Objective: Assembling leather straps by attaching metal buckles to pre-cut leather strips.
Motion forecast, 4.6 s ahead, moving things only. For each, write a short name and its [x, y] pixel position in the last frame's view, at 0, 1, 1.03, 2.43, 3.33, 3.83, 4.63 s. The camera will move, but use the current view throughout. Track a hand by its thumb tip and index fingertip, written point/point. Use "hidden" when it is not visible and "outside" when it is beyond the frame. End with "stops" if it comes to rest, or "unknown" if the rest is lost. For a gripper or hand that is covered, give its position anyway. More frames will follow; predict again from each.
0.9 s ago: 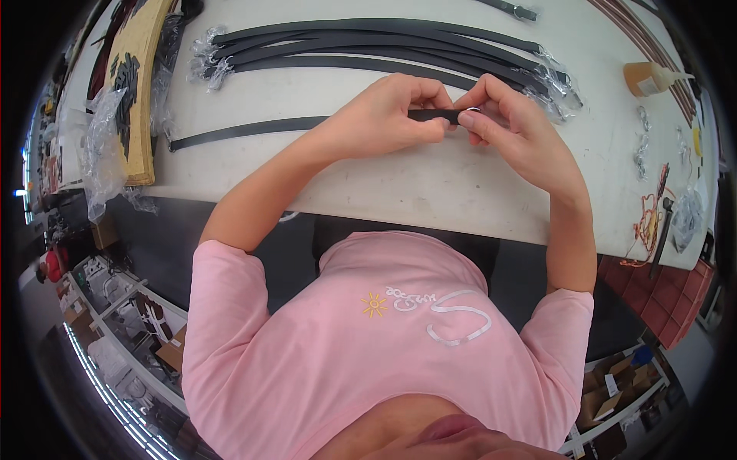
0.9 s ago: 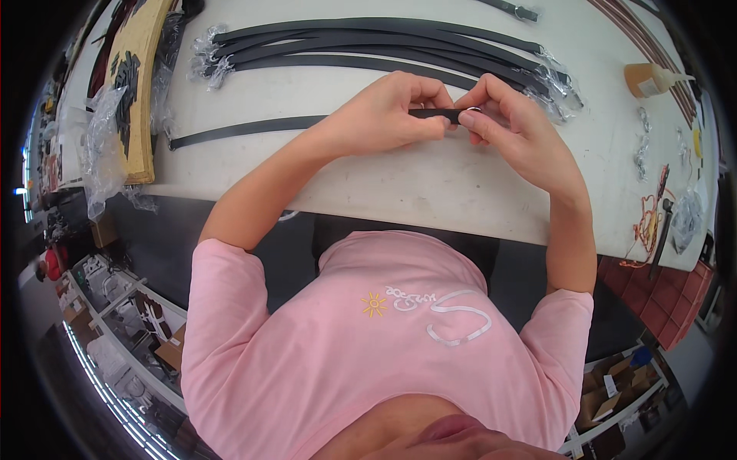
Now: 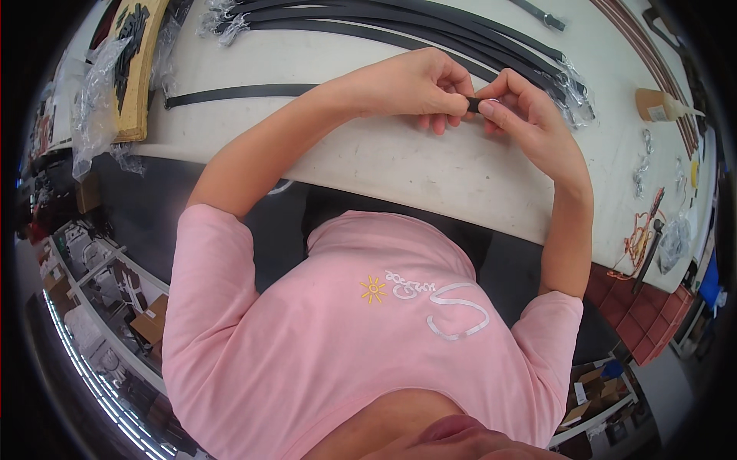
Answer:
black leather strap with metal buckles: [311, 90] [292, 87] [292, 87] [317, 92] [334, 73] [445, 14] outside
black leather strap with metal buckles: [524, 5] [524, 5] [524, 5] [524, 5] [524, 5] [524, 5] outside
left hand: [466, 106]/[463, 118] [469, 94]/[459, 116] [470, 94]/[459, 117] [464, 114]/[452, 115] [459, 103]/[453, 103] outside outside
right hand: [483, 106]/[484, 108] [479, 102]/[478, 105] [479, 102]/[478, 105] [482, 96]/[478, 96] [479, 105]/[484, 117] [600, 78]/[593, 96] outside

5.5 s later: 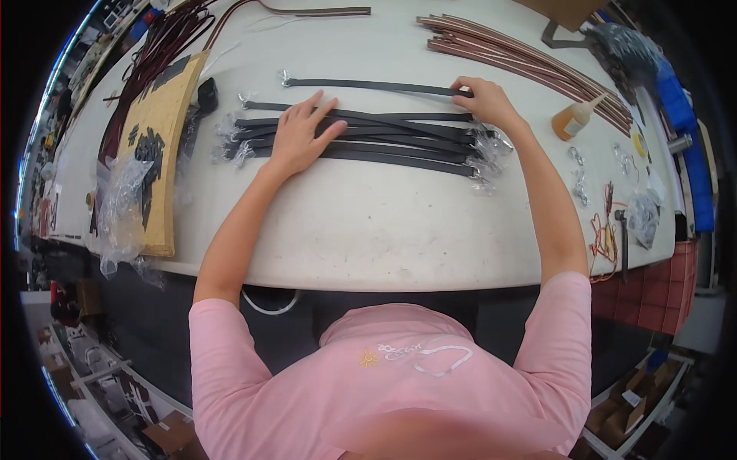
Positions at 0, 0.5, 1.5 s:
black leather strap with metal buckles: [380, 85] [404, 84] [299, 210]
left hand: [338, 127]/[332, 98] [312, 80]/[295, 84] [390, 201]/[380, 184]
right hand: [455, 99]/[455, 92] [478, 103]/[475, 86] [387, 72]/[384, 55]

